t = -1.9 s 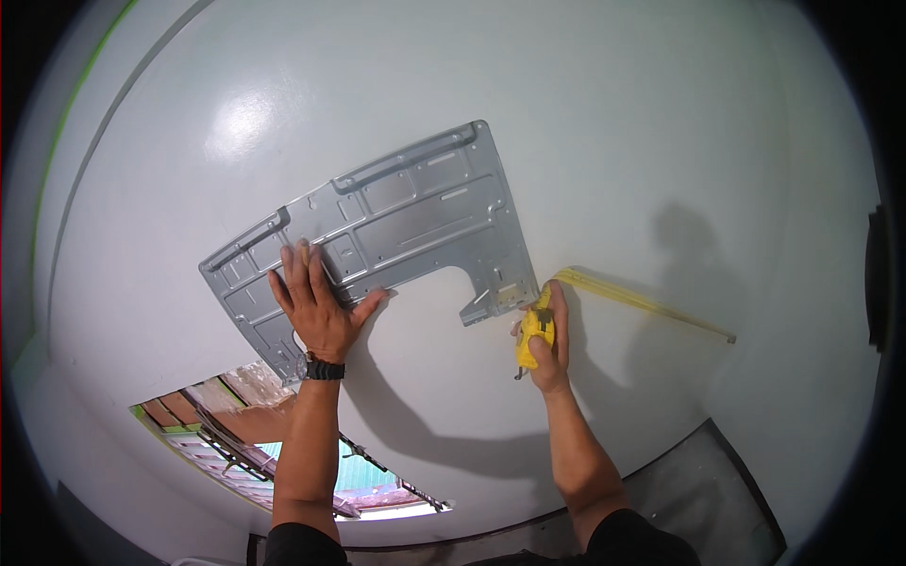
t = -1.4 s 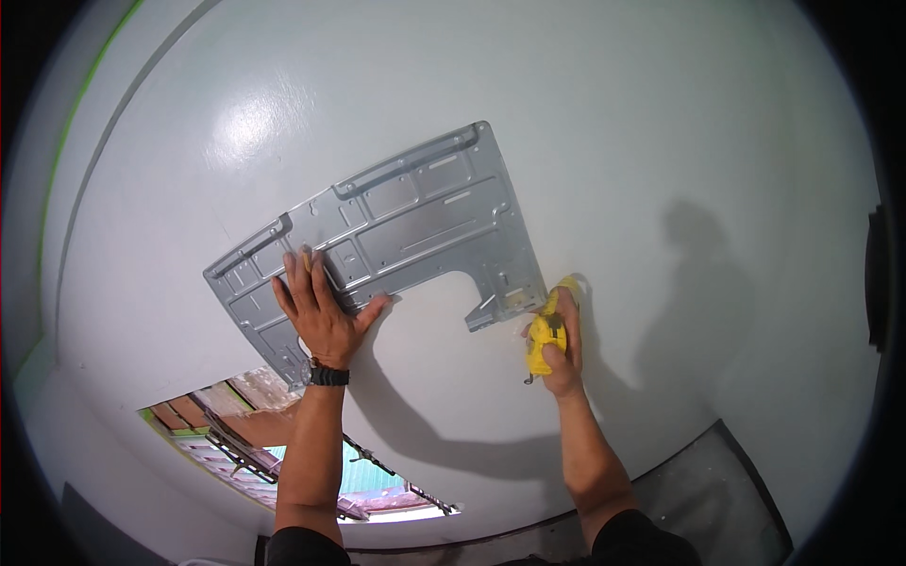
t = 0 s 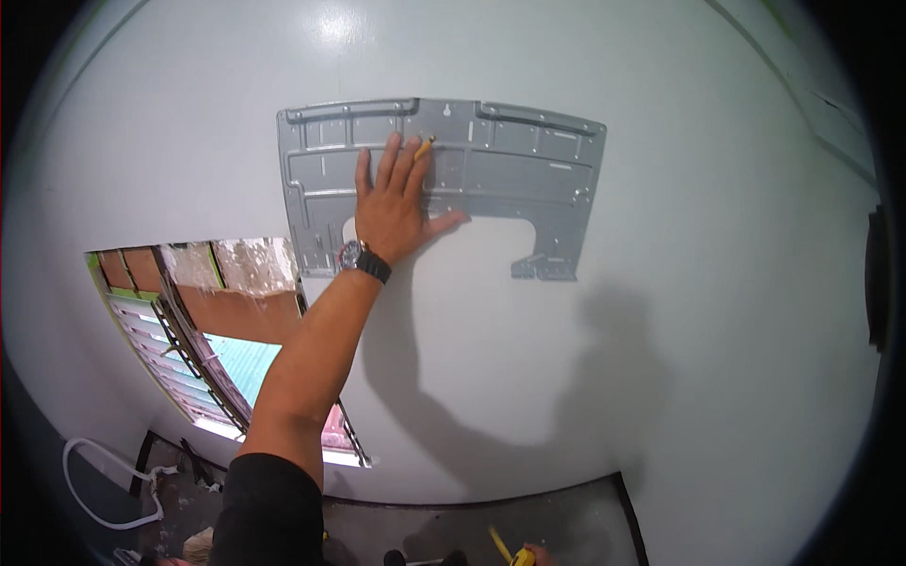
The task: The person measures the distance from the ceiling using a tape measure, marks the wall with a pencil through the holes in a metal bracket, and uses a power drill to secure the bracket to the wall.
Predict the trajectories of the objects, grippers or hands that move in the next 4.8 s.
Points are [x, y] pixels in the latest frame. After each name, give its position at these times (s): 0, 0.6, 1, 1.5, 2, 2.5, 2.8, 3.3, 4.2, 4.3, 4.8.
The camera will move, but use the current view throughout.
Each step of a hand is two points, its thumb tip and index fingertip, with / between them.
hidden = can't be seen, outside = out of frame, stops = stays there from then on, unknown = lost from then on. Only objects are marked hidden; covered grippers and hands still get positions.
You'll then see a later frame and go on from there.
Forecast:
grey metal mounting bracket: [444, 160] [465, 165] [461, 165] [461, 161] [452, 171] [444, 163] [446, 163] [445, 160] [445, 159] [446, 159] [437, 158]
yellow tape measure: [524, 558] [590, 474] [581, 351] [559, 279] [571, 255] [554, 216] [555, 204] [552, 202] [550, 201] [550, 200] [535, 187]
short yellow pencil: [425, 147] [451, 145] [449, 144] [453, 145] [444, 153] [423, 152] [421, 153] [418, 151] stops
left hand: [463, 215]/[427, 150] [481, 214]/[443, 149] [480, 212]/[445, 152] [482, 215]/[448, 154] [479, 219]/[443, 152] [464, 218]/[426, 152] [457, 218]/[420, 152] stops
right hand: outside/[525, 547] [595, 465]/[615, 435] [581, 345]/[597, 297] [559, 264]/[571, 219] [568, 245]/[577, 203] [547, 201]/[566, 164] [538, 188]/[563, 153] [543, 186]/[565, 151] [539, 186]/[565, 149] [537, 185]/[566, 149] [517, 181]/[560, 145]

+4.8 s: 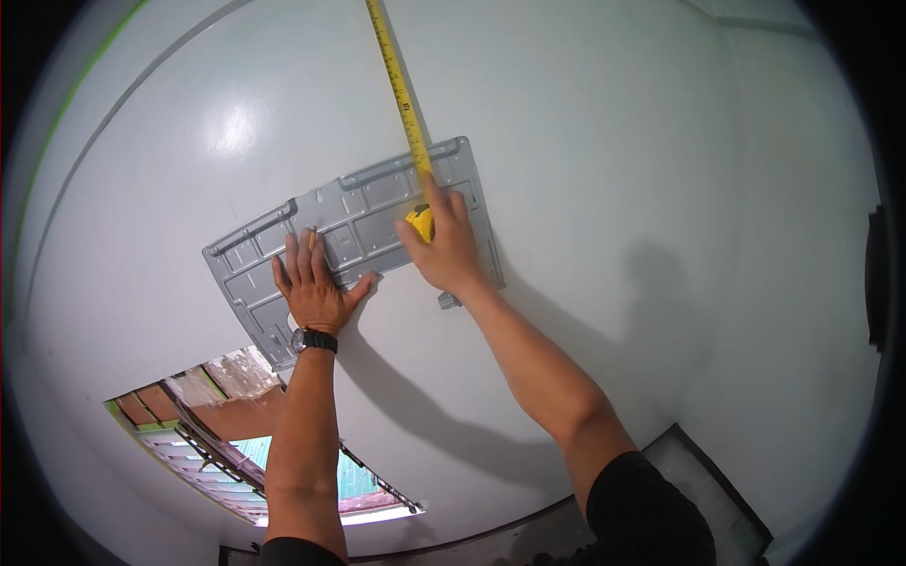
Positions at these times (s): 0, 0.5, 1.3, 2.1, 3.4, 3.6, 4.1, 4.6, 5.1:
grey metal mounting bracket: [337, 235] [340, 231] [345, 231] [363, 227] stops
yellow tape measure: [422, 225] [417, 222] [423, 221] [260, 305] [256, 293] [257, 292] [257, 292] [258, 291] [267, 289]
short yellow pencil: [313, 235] [315, 237] [325, 233] [346, 226] [346, 225] [346, 225] [348, 223] stops
left hand: [374, 275]/[318, 236] [373, 275]/[319, 236] [380, 272]/[326, 234] [392, 271]/[343, 232] unknown
right hand: [402, 229]/[430, 176] [396, 226]/[429, 173] [398, 222]/[435, 172] [244, 316]/[252, 251] [242, 301]/[256, 243] [245, 300]/[256, 243] [243, 300]/[256, 243] [241, 302]/[256, 243] [248, 294]/[263, 239]

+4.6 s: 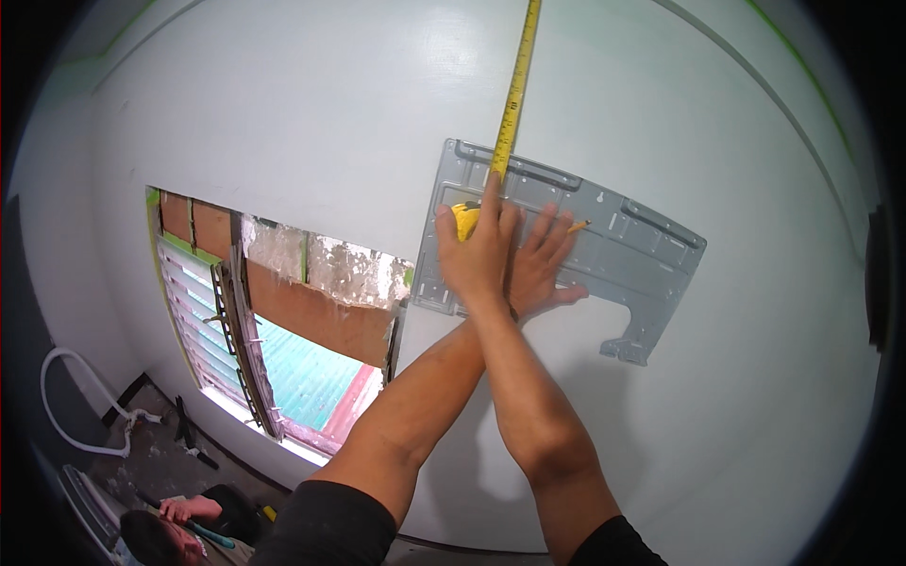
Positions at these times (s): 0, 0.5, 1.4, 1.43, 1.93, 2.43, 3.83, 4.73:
grey metal mounting bracket: [585, 243] [587, 245] [576, 237] [576, 238] [570, 233] hidden [568, 233] [572, 234]
yellow tape measure: [466, 219] [470, 225] [658, 295] [662, 296] [661, 288] [656, 284] [659, 285] [630, 381]
short yellow pencil: [578, 226] [586, 229] [561, 225] [562, 226] [555, 223] hidden [549, 220] [562, 218]
right hand: [439, 215]/[497, 177] [451, 214]/[505, 179] [636, 285]/[683, 264] [641, 285]/[687, 265] [643, 277]/[688, 260] [639, 276]/[686, 256] [641, 276]/[685, 257] [619, 371]/[638, 356]

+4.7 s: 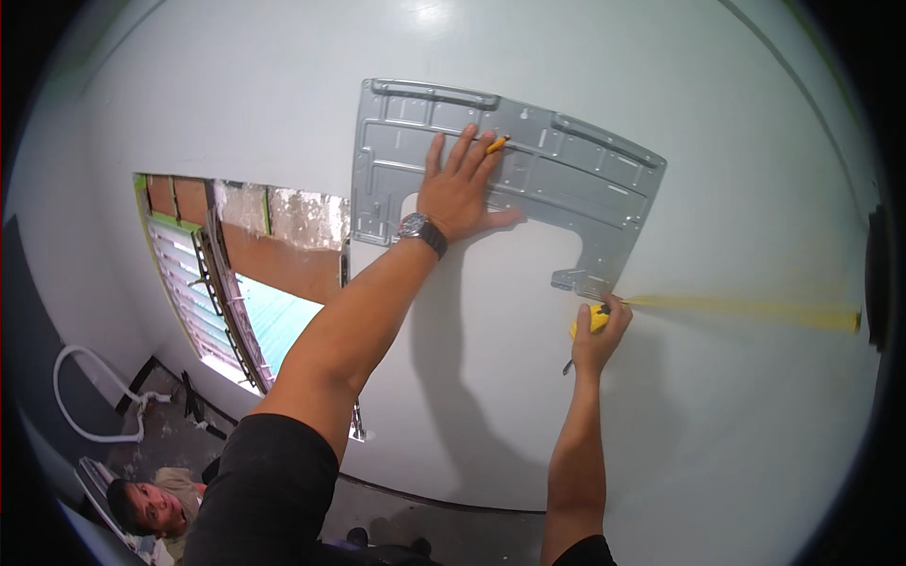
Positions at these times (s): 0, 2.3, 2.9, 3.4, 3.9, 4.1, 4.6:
grey metal mounting bracket: [510, 160] hidden hidden hidden [391, 149] [512, 162] [501, 157]
yellow tape measure: [593, 320] [353, 539] [344, 543] [299, 537] [299, 537] hidden hidden
right hand: [584, 310]/[605, 294] [333, 532]/[341, 536] [324, 538]/[330, 544] [337, 528]/[338, 516] outside [459, 560]/[460, 562] [484, 404]/[484, 402]

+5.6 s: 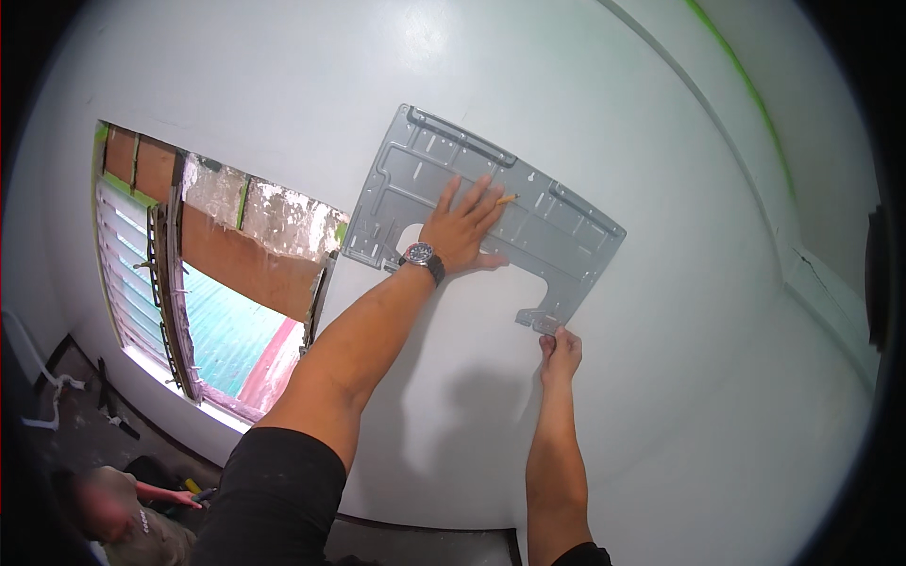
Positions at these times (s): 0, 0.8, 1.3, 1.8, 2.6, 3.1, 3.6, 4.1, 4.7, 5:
short yellow pencil: [505, 200] [507, 196] [509, 197] [489, 188] [499, 193] [505, 196] [514, 198] [624, 258] [625, 254] [626, 250]
left hand: [505, 261]/[499, 203] [503, 261]/[498, 201] [504, 258]/[501, 202] [495, 254]/[497, 190] [502, 259]/[499, 196] [495, 243]/[499, 196] [490, 245]/[495, 193] [496, 259]/[499, 194] stops
right hand: [562, 327]/[562, 331] [453, 394]/[452, 394] [494, 272]/[500, 266] outside [429, 462]/[426, 459] [496, 206]/[507, 205] [524, 192]/[531, 196] [620, 250]/[624, 251] [617, 243]/[621, 248] [618, 241]/[622, 245]

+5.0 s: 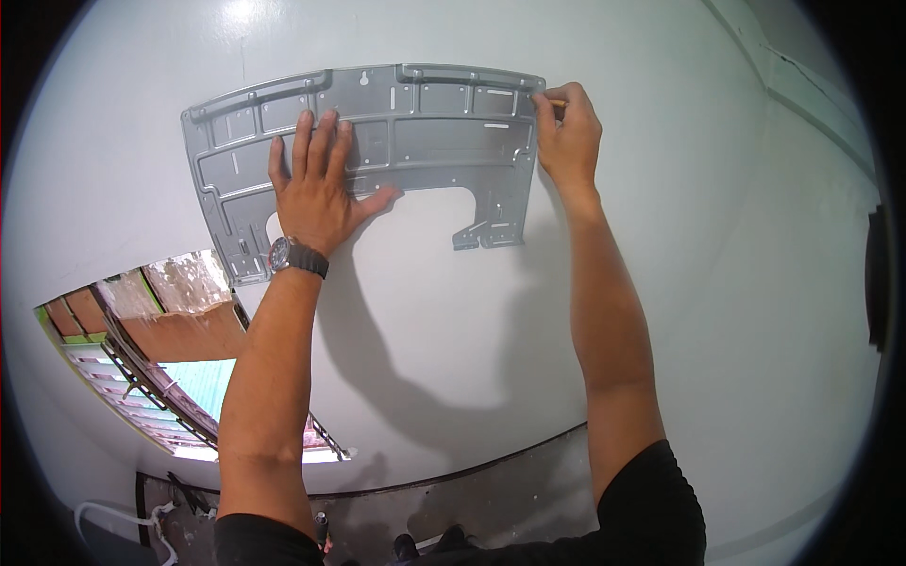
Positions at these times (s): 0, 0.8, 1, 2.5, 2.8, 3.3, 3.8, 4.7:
grey metal mounting bracket: [369, 130] [381, 129] [370, 122] [366, 130] [373, 125] [220, 164] [223, 144] [375, 137]
short yellow pencil: [555, 102] [234, 122] [210, 113] [403, 226] [418, 213] hidden hidden [488, 197]
left hand: [394, 193]/[347, 123] [375, 159]/[351, 118] [374, 161]/[362, 117] [381, 167]/[349, 120] [386, 165]/[353, 109] [361, 166]/[317, 89] [363, 163]/[307, 61] [368, 169]/[322, 97]
right hand: [538, 96]/[548, 98] [227, 134]/[231, 118] [202, 123]/[206, 110] [392, 221]/[402, 223] [396, 209]/[408, 210] [294, 219]/[310, 218] [276, 213]/[291, 209] [472, 189]/[488, 193]

